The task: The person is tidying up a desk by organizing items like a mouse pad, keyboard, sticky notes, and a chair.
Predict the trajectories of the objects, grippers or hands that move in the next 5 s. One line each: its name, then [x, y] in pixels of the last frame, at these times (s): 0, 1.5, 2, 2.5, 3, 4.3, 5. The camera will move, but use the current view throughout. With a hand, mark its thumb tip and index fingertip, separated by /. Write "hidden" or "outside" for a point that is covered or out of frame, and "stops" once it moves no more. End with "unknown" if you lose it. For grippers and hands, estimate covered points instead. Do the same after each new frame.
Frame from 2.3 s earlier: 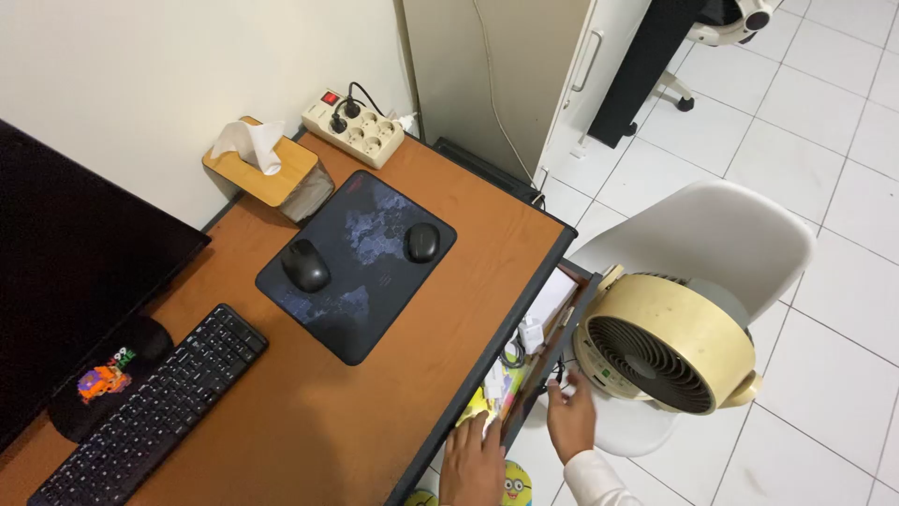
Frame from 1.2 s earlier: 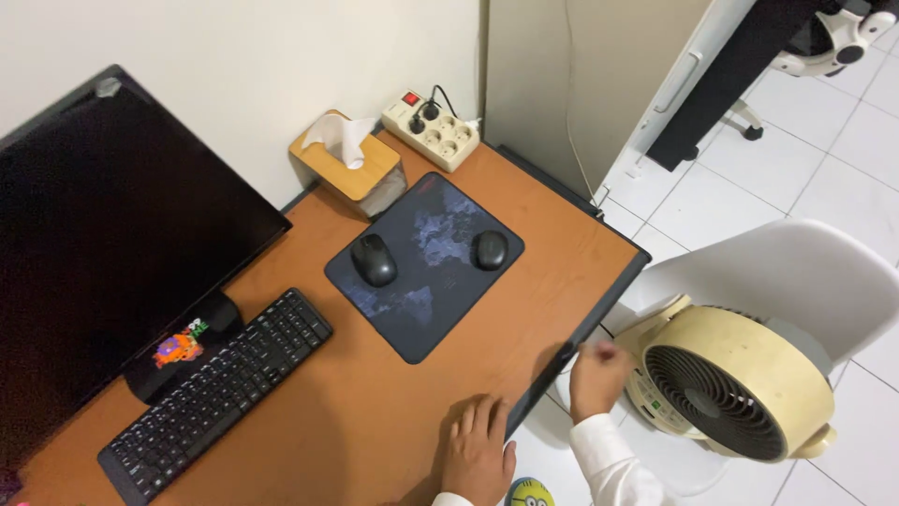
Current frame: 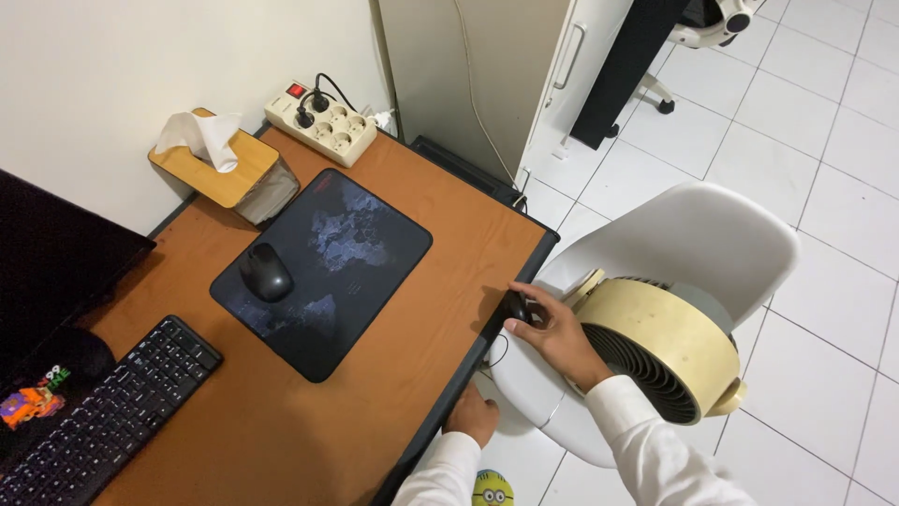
dark desk drawer: [471, 365] [514, 364] [497, 340] [488, 354] hidden hidden hidden
longer black wireless mouse: [265, 273] [265, 273] [265, 273] [265, 273] [265, 273] [417, 220] [315, 334]
world map mouse pad: [322, 274] [322, 274] [322, 274] [322, 274] [322, 274] [318, 265] [80, 484]
left hand: [490, 401]/[464, 366] [476, 459]/[452, 395] [453, 424]/[463, 375] [336, 452]/[339, 440] [283, 424]/[285, 405] [338, 361]/[327, 365] outside/[165, 487]
right hand: [506, 328]/[507, 290] [516, 381]/[529, 356] [514, 332]/[492, 324] [497, 320]/[509, 319] [365, 280]/[374, 270] [408, 238]/[433, 220] [309, 357]/[316, 305]

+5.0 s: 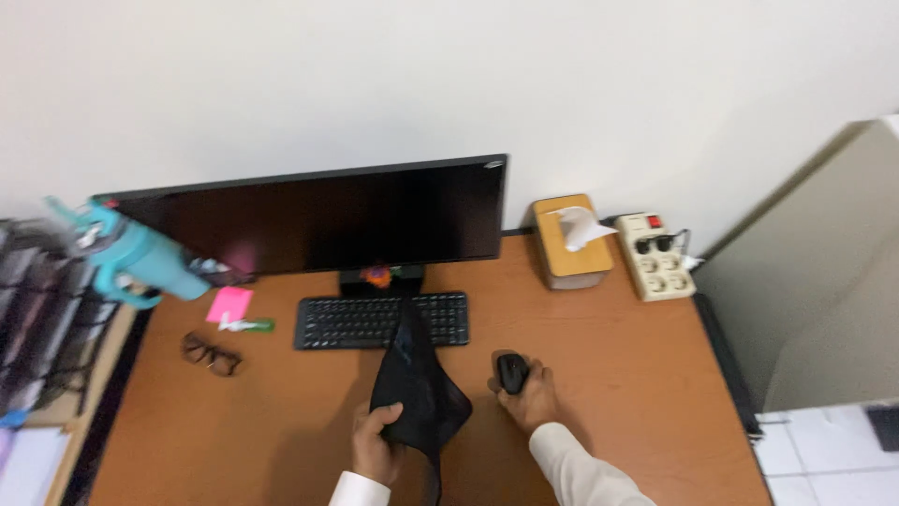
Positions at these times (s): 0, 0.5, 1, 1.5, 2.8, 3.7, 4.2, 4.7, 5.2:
longer black wireless mouse: [511, 372] [517, 377] [517, 377] [517, 377] [517, 377] [517, 377] [517, 377] [520, 399] [606, 397]
world map mouse pad: [417, 394] [453, 446] outside outside outside outside outside [446, 492] [452, 486]
left hand: [391, 408]/[398, 393] [384, 441]/[424, 414] outside outside outside outside [380, 453]/[389, 440] [379, 443]/[384, 432] [382, 443]/[372, 413]
right hand: [500, 387]/[529, 359] [531, 444]/[498, 449] outside outside outside outside [517, 428]/[517, 420] [515, 426]/[542, 377] [598, 422]/[631, 388]

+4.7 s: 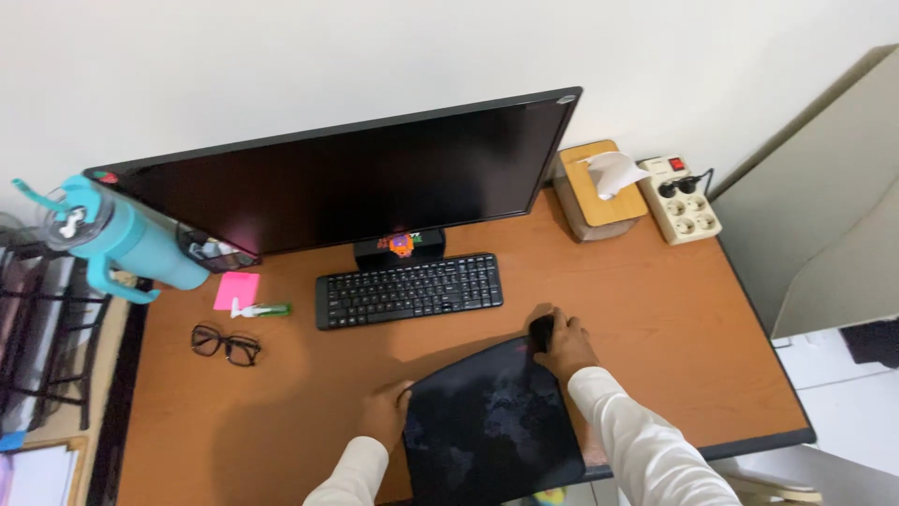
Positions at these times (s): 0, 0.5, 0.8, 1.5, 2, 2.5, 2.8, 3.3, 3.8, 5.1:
longer black wireless mouse: [542, 333] [623, 321] [679, 312] [685, 320] stops
world map mouse pad: [492, 422] [490, 419] [489, 412] [548, 392] [580, 319] [580, 319] [580, 319] [579, 321] [582, 308] [579, 307]
left hand: [409, 391]/[412, 381] [410, 392]/[394, 367] [410, 412]/[393, 406] [468, 391]/[458, 386] [472, 320]/[467, 315] [324, 325]/[311, 314] [320, 330]/[312, 323] [467, 371]/[462, 363] [525, 382]/[515, 361] [517, 394]/[513, 367]
right hand: [540, 359]/[560, 310] [615, 346]/[644, 311] [651, 335]/[675, 322] [617, 378]/[621, 371] [618, 303]/[635, 278] [491, 292]/[498, 261] [487, 288]/[493, 257] [587, 351]/[601, 328] [588, 351]/[600, 315] [576, 222]/[643, 176]

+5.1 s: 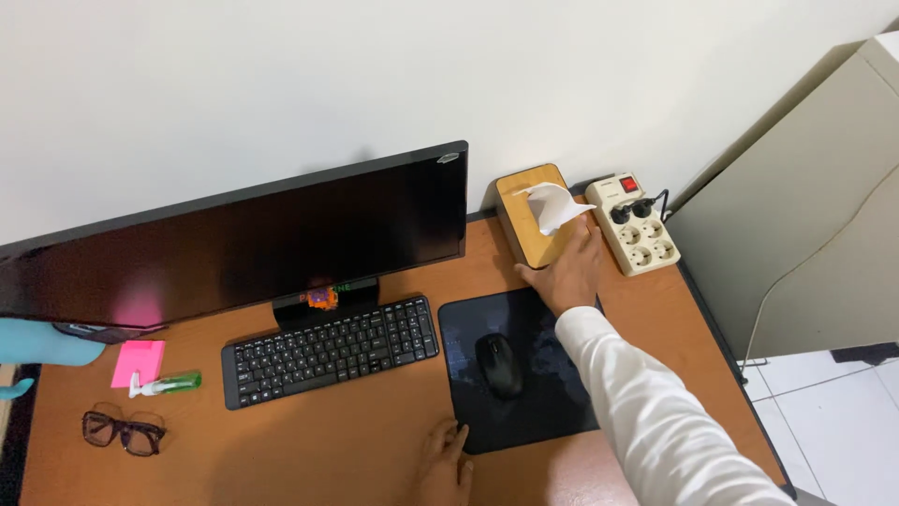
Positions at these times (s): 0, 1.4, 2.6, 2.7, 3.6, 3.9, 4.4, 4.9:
tissue box with wooden lid: [544, 215] [581, 224] stops
cream power strip: [632, 224] [636, 230] [643, 241] stops
black-framed eyeglasses: [122, 432] [122, 432] [122, 432] [122, 432] [137, 450] [151, 487] [147, 489] [151, 472]
small green spray bottle: [167, 384] [167, 384] [167, 384] [167, 384] [167, 384] [167, 384] [191, 420] [535, 313]
left hand: [466, 464]/[463, 429] [471, 457]/[485, 431] [362, 485]/[373, 439] outside/[314, 459] outside [102, 501]/[107, 487] [122, 483]/[124, 466] [375, 405]/[383, 394]
right hand: [520, 268]/[588, 216] [623, 274]/[683, 237] [471, 389]/[483, 387] [416, 424]/[386, 393] [170, 465]/[164, 436] [173, 463]/[178, 430] [201, 438]/[200, 415] [519, 316]/[539, 319]

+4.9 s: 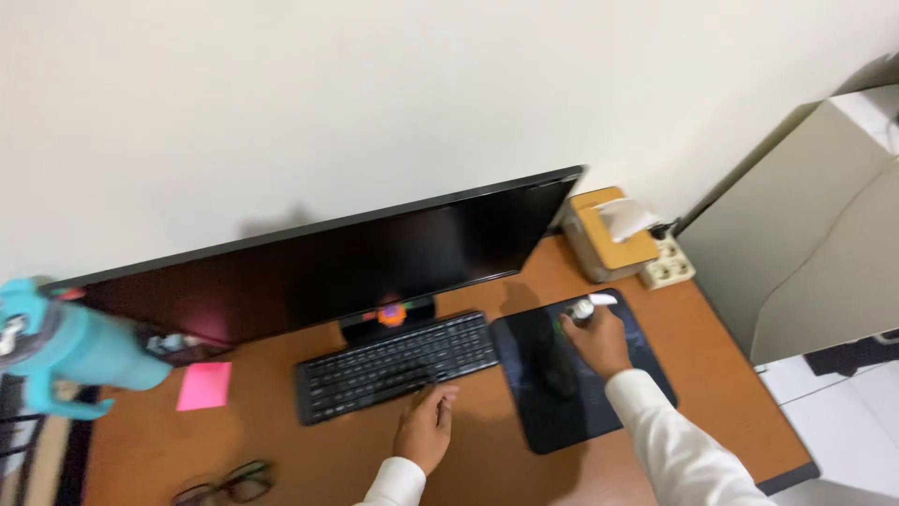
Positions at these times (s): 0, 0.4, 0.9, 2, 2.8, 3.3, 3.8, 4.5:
small green spray bottle: [580, 312] [551, 259] [545, 221] hidden hidden hidden hidden hidden
pink sticky note pad: [205, 385] [205, 385] [205, 385] [205, 385] [210, 388] [209, 396] [253, 438] [221, 438]
left hand: [446, 401]/[452, 390] [483, 408]/[487, 399] [463, 454]/[465, 467] [265, 492]/[267, 472] outside/[203, 501] [179, 490]/[189, 473] [242, 424]/[252, 430] [205, 437]/[216, 435]
right hand: [564, 317]/[581, 318] [542, 272]/[547, 257] [536, 230]/[547, 226] [277, 418]/[273, 405] [218, 410]/[216, 371] [219, 420]/[214, 378] [258, 465]/[242, 409] [239, 382]/[242, 385]

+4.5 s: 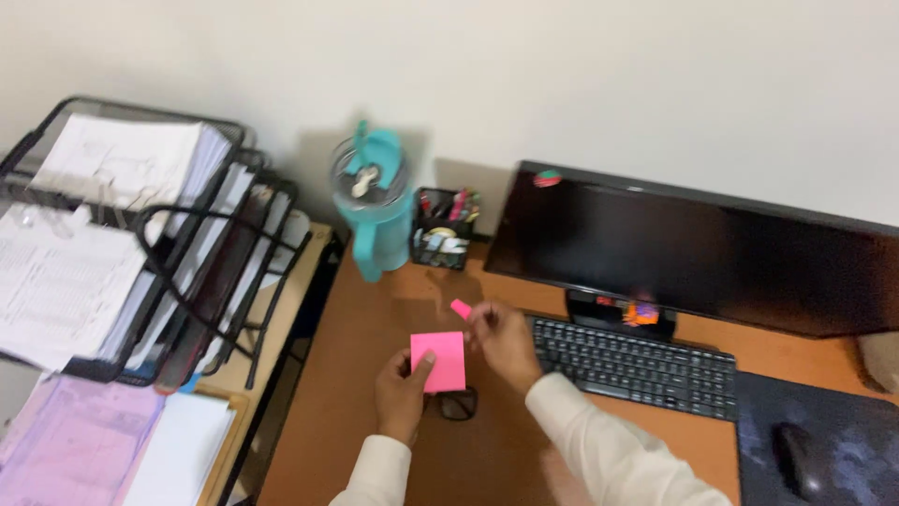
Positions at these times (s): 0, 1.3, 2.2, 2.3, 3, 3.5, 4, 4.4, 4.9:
pink sticky note pad: [438, 361] [416, 362] outside outside outside outside outside outside outside
left hand: [432, 355]/[433, 356] [406, 367]/[403, 352] outside outside outside outside outside outside outside
right hand: [472, 319]/[470, 322] [463, 261]/[452, 234] outside outside outside outside outside outside outside

